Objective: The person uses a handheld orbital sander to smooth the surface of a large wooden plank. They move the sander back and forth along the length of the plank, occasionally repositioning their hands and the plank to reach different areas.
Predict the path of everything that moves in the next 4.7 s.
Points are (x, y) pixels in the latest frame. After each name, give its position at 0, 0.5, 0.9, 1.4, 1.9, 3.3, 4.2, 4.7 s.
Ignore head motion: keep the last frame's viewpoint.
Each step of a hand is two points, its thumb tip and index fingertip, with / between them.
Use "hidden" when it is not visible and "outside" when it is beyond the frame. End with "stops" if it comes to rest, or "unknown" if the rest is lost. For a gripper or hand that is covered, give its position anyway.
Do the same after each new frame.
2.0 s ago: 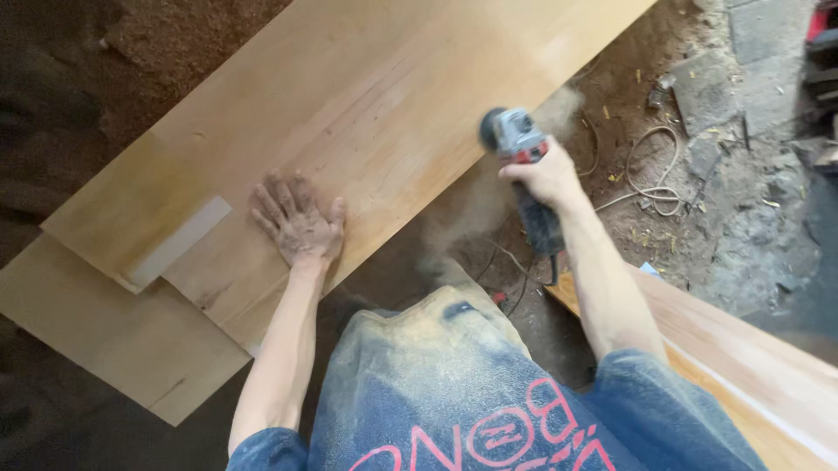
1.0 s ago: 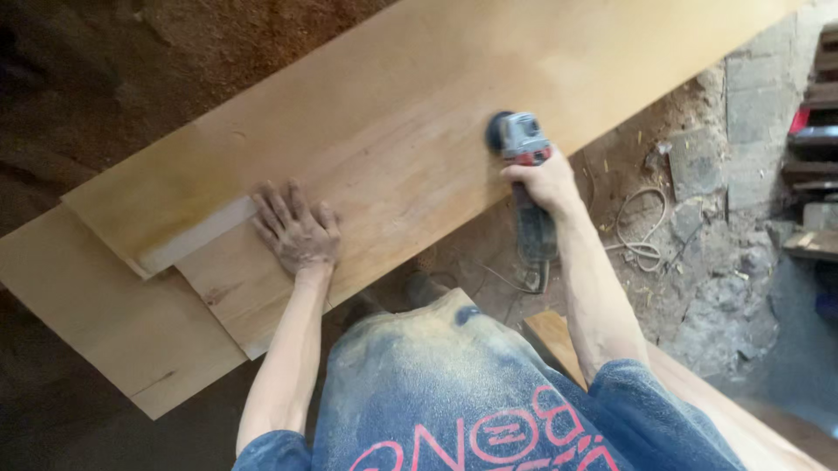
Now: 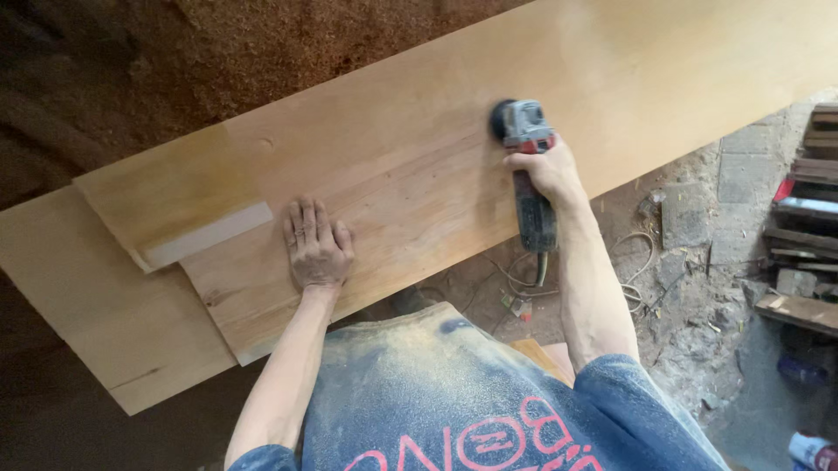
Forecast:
corded handheld sander: (532, 170) (378, 216) (301, 239) (537, 146) (719, 97) (541, 92) (621, 42) (530, 192)
left hand: (340, 226)/(317, 204) (293, 236)/(266, 221) (281, 248)/(251, 233) (476, 187)/(444, 149) (508, 162)/(479, 119) (419, 181)/(383, 142) (408, 178)/(381, 145) (421, 172)/(390, 132)
right hand: (507, 163)/(518, 145) (357, 226)/(382, 192) (285, 263)/(310, 213) (526, 152)/(540, 124) (705, 86)/(711, 75) (517, 88)/(526, 68) (600, 31)/(606, 21) (525, 208)/(535, 168)

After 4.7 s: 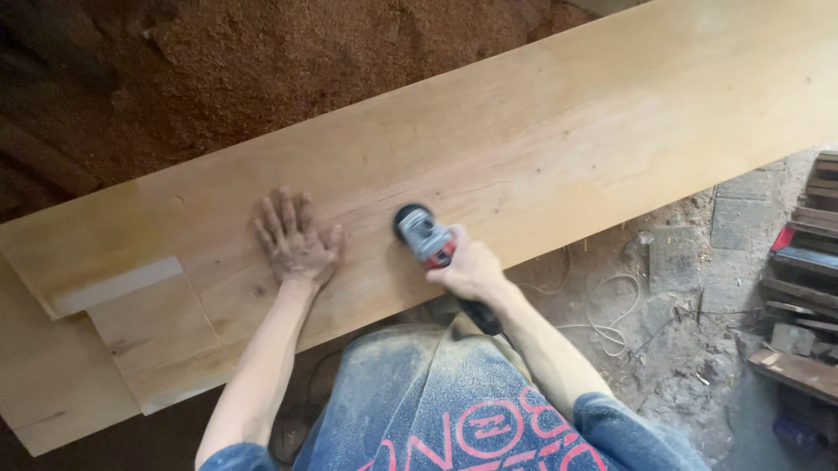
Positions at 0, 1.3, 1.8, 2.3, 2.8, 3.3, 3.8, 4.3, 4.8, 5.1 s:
corded handheld sander: (441, 259) (250, 249) (151, 234) (405, 141) (637, 76) (781, 74) (695, 70) (733, 99) (702, 180) (636, 223)
left hand: (338, 231)/(303, 192) (222, 280)/(173, 270) (221, 281)/(185, 271) (251, 269)/(191, 255) (522, 171)/(495, 129) (580, 130)/(559, 86) (573, 127)/(558, 89) (569, 124)/(558, 85) (502, 192)/(489, 154) (496, 208)/(488, 171)
right hand: (431, 277)/(451, 233) (227, 263)/(254, 215) (125, 249)/(159, 204) (386, 143)/(415, 118) (626, 74)/(640, 55) (767, 64)/(772, 56) (691, 75)/(700, 56) (722, 95)/(737, 78) (684, 175)/(706, 157) (620, 231)/(640, 208)

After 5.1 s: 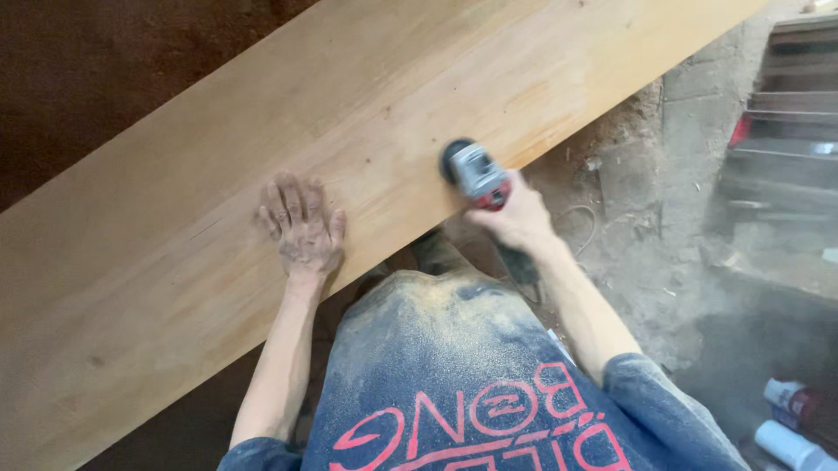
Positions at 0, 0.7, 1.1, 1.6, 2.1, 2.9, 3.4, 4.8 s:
corded handheld sander: (492, 203) (519, 210) (515, 185) (777, 11) outside outside outside outside
left hand: (341, 214)/(314, 179) (316, 208)/(280, 171) (391, 175)/(359, 140) (624, 35)/outside outside outside outside outside
right hand: (472, 217)/(500, 181) (493, 217)/(521, 191) (503, 208)/(519, 167) (769, 15)/outside outside outside outside outside

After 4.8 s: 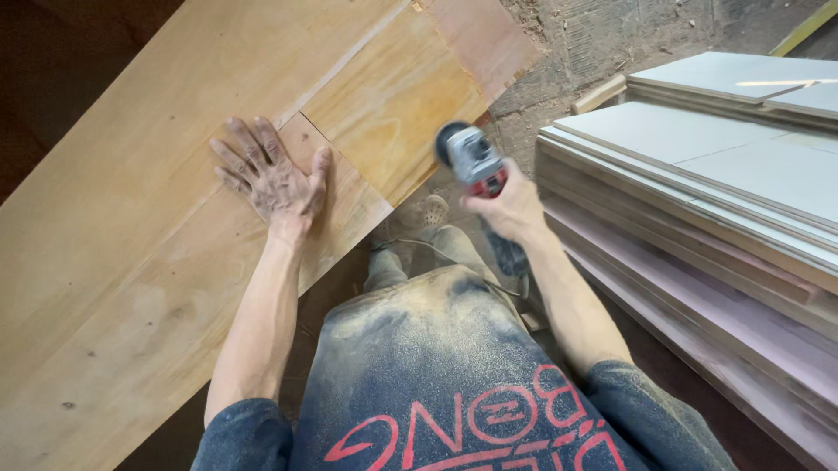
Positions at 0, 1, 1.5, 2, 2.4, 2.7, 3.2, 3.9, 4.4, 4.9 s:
corded handheld sander: (487, 190) (454, 210) (428, 239) (406, 259) (377, 277) (409, 254) (356, 259) (351, 296) (450, 227) (454, 198)
left hand: (328, 154)/(256, 117) (332, 157)/(261, 116) (329, 154)/(260, 116) (285, 193)/(246, 156) (274, 197)/(241, 164) (268, 196)/(240, 164) (247, 207)/(229, 175) (276, 207)/(235, 167) (286, 198)/(230, 162) (339, 175)/(289, 131)
right hand: (465, 203)/(492, 167) (437, 227)/(461, 187) (407, 258)/(430, 216) (386, 281)/(411, 237) (366, 299)/(386, 250) (382, 271)/(406, 234) (340, 281)/(362, 231) (344, 317)/(359, 265) (429, 243)/(455, 213) (429, 209)/(461, 175)

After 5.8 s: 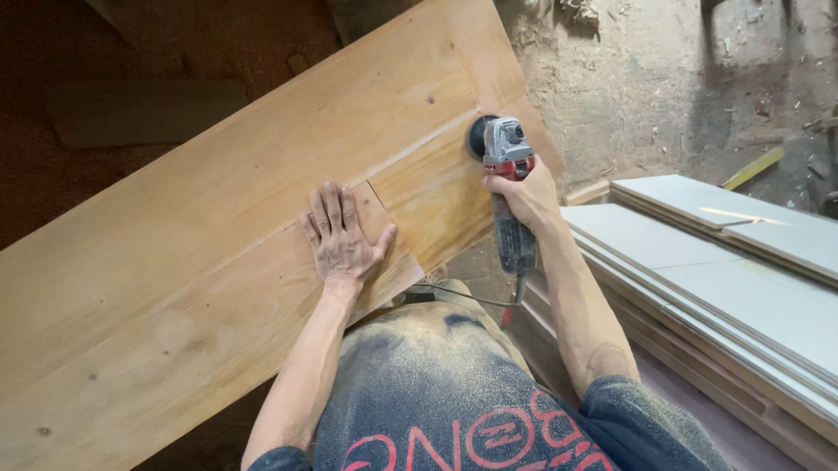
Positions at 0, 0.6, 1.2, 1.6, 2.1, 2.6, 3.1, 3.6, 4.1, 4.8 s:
corded handheld sander: (511, 186) (501, 139) (597, 104) (616, 143) (608, 122) (581, 52) (534, 43) (406, 123) (420, 136) (431, 142)
large wooden plank with yellow patch: (242, 262) (242, 262) (242, 262) (242, 262) (242, 262) (320, 204) (342, 268) (339, 316) (291, 339) (347, 312)
left hand: (391, 229)/(341, 187) (389, 227)/(329, 191) (514, 195)/(470, 161) (521, 217)/(490, 208) (478, 220)/(456, 245) (490, 194)/(479, 221) (522, 264)/(509, 278) (532, 293)/(521, 303) (533, 295)/(524, 300) (535, 299)/(529, 312)
right hand: (479, 186)/(501, 165) (476, 141)/(498, 114) (633, 47)/(582, 64) (631, 88)/(586, 117) (613, 91)/(568, 113) (587, 49)/(550, 53) (542, 81)/(513, 7) (427, 141)/(388, 125) (443, 150)/(409, 145) (449, 152)/(425, 127)

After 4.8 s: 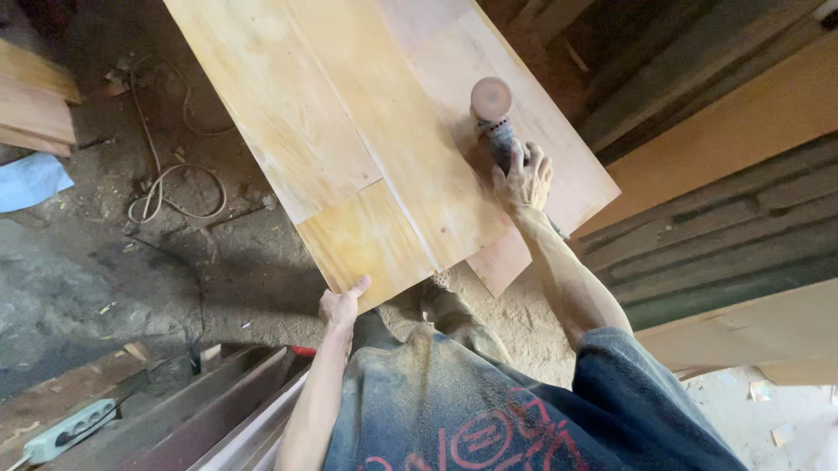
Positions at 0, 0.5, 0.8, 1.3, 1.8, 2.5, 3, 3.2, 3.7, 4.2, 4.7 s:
large wooden plank with yellow patch: (340, 124) (274, 122) (216, 121) (250, 106) (298, 74) (322, 113) (269, 135) (276, 147) (310, 156) (301, 125) (260, 141)
left hand: (369, 278)/(349, 287) (301, 313)/(290, 315) (226, 340)/(192, 355) (269, 328)/(242, 334) (384, 285)/(358, 283) (280, 269)/(271, 292) (206, 287)/(186, 312) (214, 289)/(194, 316) (253, 291)/(239, 321) (258, 296)/(248, 326) (172, 294)/(156, 327)
right hand: (496, 169)/(515, 139) (409, 240)/(433, 226) (354, 262)/(383, 257) (359, 259)/(361, 260) (337, 229)/(331, 201) (407, 230)/(400, 210) (338, 258)/(339, 255) (336, 251)/(358, 253) (367, 246)/(391, 246) (378, 247)/(401, 250) (299, 260)/(326, 262)

